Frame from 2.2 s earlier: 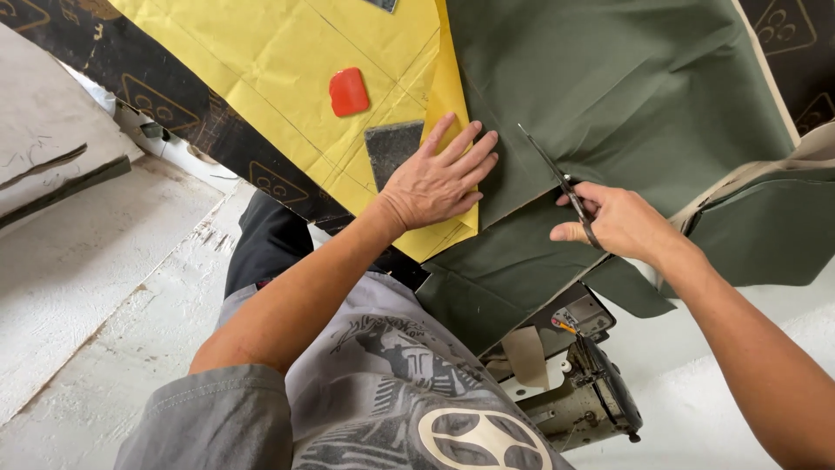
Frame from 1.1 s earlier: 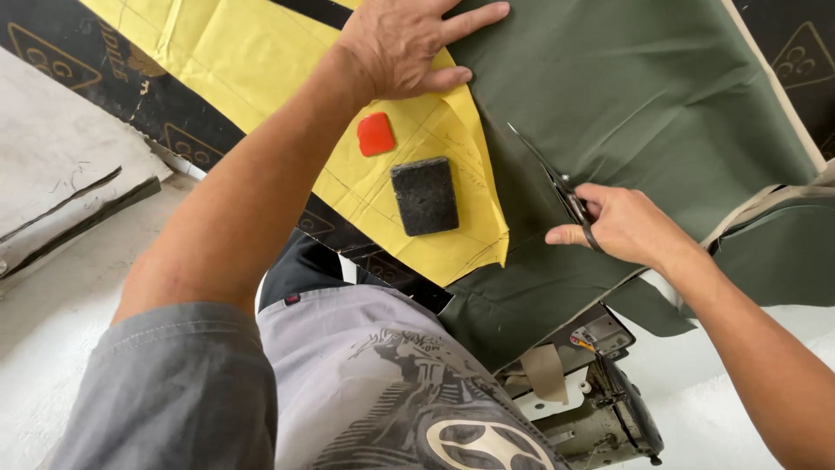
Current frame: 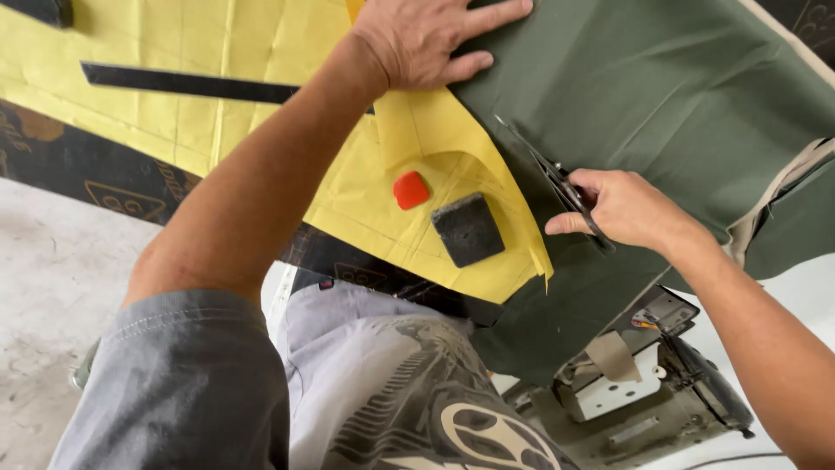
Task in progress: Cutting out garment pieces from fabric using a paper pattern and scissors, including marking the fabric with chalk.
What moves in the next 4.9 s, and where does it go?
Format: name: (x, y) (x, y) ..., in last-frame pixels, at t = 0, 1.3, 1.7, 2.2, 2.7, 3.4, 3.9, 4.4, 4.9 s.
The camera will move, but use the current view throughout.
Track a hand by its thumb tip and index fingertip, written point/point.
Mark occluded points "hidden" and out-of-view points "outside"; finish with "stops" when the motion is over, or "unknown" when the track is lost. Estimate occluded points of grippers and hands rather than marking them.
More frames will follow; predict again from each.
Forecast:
tailor's scissors: (561, 184) (485, 160) (485, 152) (492, 145) (500, 131) (503, 145) (596, 286) (596, 217) (583, 207)
yellow paper pattern: (261, 111) (238, 103) (238, 103) (238, 103) (238, 103) (238, 103) (278, 119) (320, 153) (315, 135)
left hand: (494, 57)/outside (486, 41)/outside (486, 42)/outside (485, 39)/outside (536, 47)/outside (548, 48)/outside (345, 140)/(358, 126) (414, 179)/(433, 142) (421, 183)/(440, 143)
right hand: (544, 228)/(593, 213) (450, 184)/(453, 196) (453, 166)/(449, 179) (449, 152)/(445, 163) (451, 124)/(468, 180) (454, 166)/(455, 185) (555, 279)/(607, 302) (556, 226)/(599, 229) (546, 231)/(572, 227)

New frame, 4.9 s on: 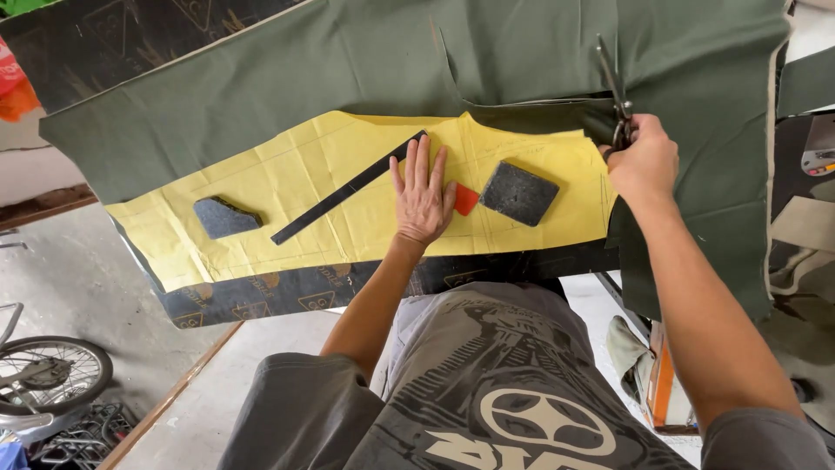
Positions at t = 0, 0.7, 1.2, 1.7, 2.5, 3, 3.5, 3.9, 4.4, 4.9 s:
tailor's scissors: (620, 104) (653, 155) (622, 149) (595, 144) (491, 121) (488, 126) (456, 58) (475, 10) (474, 7) (457, 29)
yellow paper pattern: (365, 193) (358, 203) (335, 198) stops
left hand: (454, 181)/(445, 147) (397, 148)/(379, 121) (229, 224)/(198, 217) (188, 243)/(169, 235) (456, 104)/(445, 71) (453, 103)/(438, 68) (449, 99)/(437, 66) (435, 101)/(425, 73) (421, 103)/(417, 75) (419, 105)/(414, 83)
right hand: (602, 148)/(627, 127) (629, 168)/(645, 156) unknown

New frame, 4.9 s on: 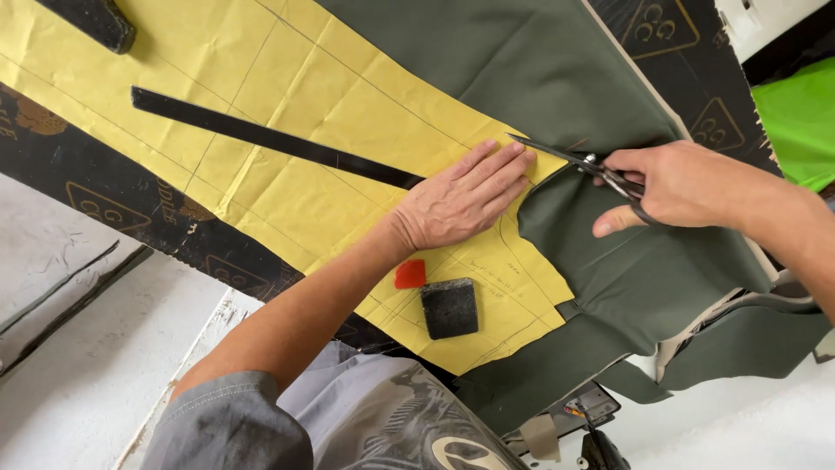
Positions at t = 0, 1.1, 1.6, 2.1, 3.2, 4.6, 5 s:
tailor's scissors: (590, 167) (550, 147) (522, 131) (493, 118) (447, 86) (359, 30) (356, 23)
left hand: (508, 193)/(530, 175) (436, 108)/(354, 28) (430, 104)/(353, 26) (428, 100)/(345, 24) (295, 9)/outside (282, 18)/outside outside
right hand: (595, 233)/(604, 187) (546, 207)/(574, 174) (520, 199)/(562, 168) (485, 186)/(525, 163) (432, 153)/(470, 129) (355, 109)/(406, 82) (358, 99)/(410, 72)

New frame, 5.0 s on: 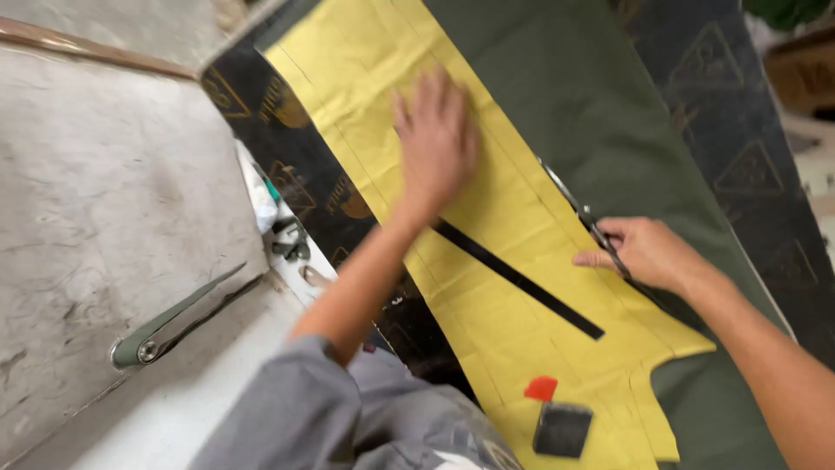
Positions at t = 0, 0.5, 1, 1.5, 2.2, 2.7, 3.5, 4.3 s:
tailor's scissors: (587, 219) (576, 206) (560, 184) (543, 162) (545, 153) (527, 137) (501, 102) (475, 71)
left hand: (467, 118)/(462, 86) (492, 99)/(442, 34) (485, 93)/(443, 33) (471, 85)/(440, 30) (453, 51)/outside (427, 22)/outside (419, 12)/outside (408, 8)/outside
right hand: (571, 262)/(616, 258) (558, 249)/(604, 247) (543, 230)/(592, 227) (525, 209)/(575, 201) (533, 200)/(558, 205) (507, 183)/(539, 182) (481, 152)/(517, 145) (453, 120)/(494, 117)

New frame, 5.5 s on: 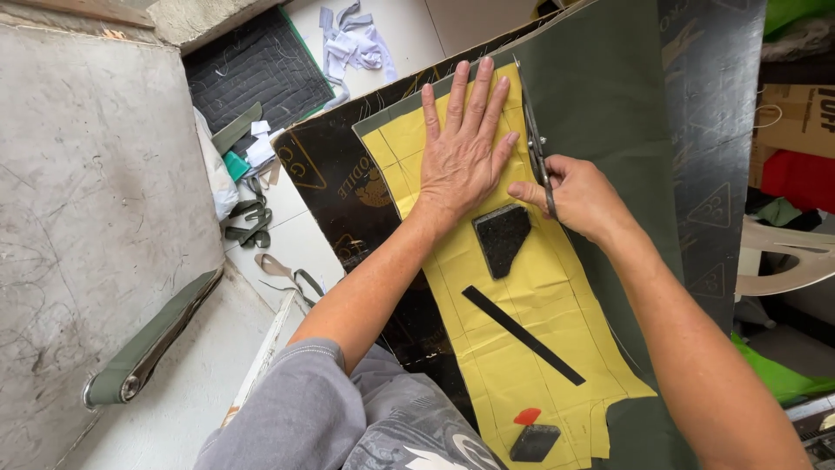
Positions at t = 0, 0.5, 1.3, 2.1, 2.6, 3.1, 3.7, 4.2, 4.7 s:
tailor's scissors: (538, 149) (533, 141) (571, 147) outside (485, 421) (379, 348) (349, 248) (337, 249) (384, 386)
yellow paper pattern: (515, 300) (515, 300) (515, 300) (510, 336) (506, 306) (476, 270) stops
left hand: (520, 133)/(506, 75) (517, 132)/(505, 74) (515, 139)/(504, 82) (496, 152)/(494, 93) (473, 150)/(486, 103) (314, 127)/(331, 102) (367, 179)/(391, 156) (352, 179)/(358, 166) (364, 183)/(358, 175)
right hand: (506, 189)/(550, 194) (499, 176)/(537, 193) (525, 175)/(569, 182) (553, 456)/outside unknown

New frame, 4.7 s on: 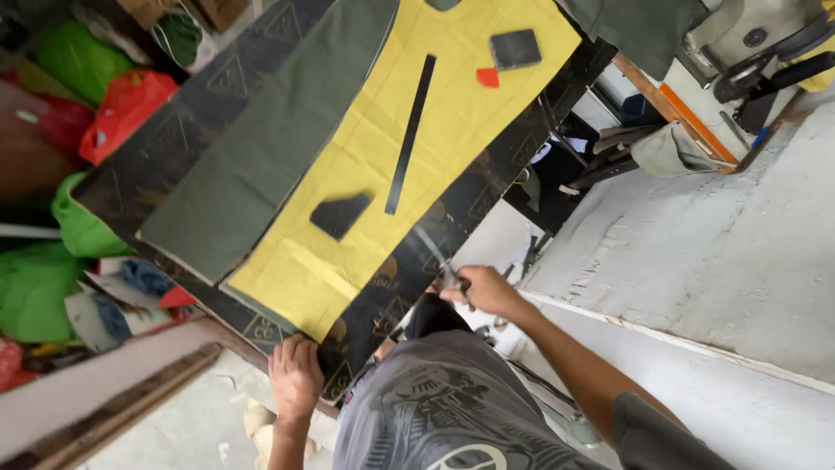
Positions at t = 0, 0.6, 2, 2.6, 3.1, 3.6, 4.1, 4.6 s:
tailor's scissors: (446, 268) (592, 32) (545, 145) (361, 337) (341, 359) (347, 363) (354, 363) (357, 361)
yellow paper pattern: (404, 150) (404, 150) (404, 150) (404, 150) (392, 204) (396, 209) (395, 215) (396, 217)
left hand: (312, 344)/(311, 348) (320, 292)/(311, 295) (393, 254)/(380, 248) (306, 337)/(302, 342) (305, 341)/(298, 345) (301, 341)/(301, 344) (303, 352)/(292, 354) (296, 346)/(297, 355)
right hand: (442, 294)/(453, 294) (573, 56)/(598, 38) (516, 171)/(519, 166) (396, 367)/(403, 367) (357, 390)/(364, 386) (361, 397)/(367, 387) (364, 396)/(373, 388) (368, 395)/(375, 391)

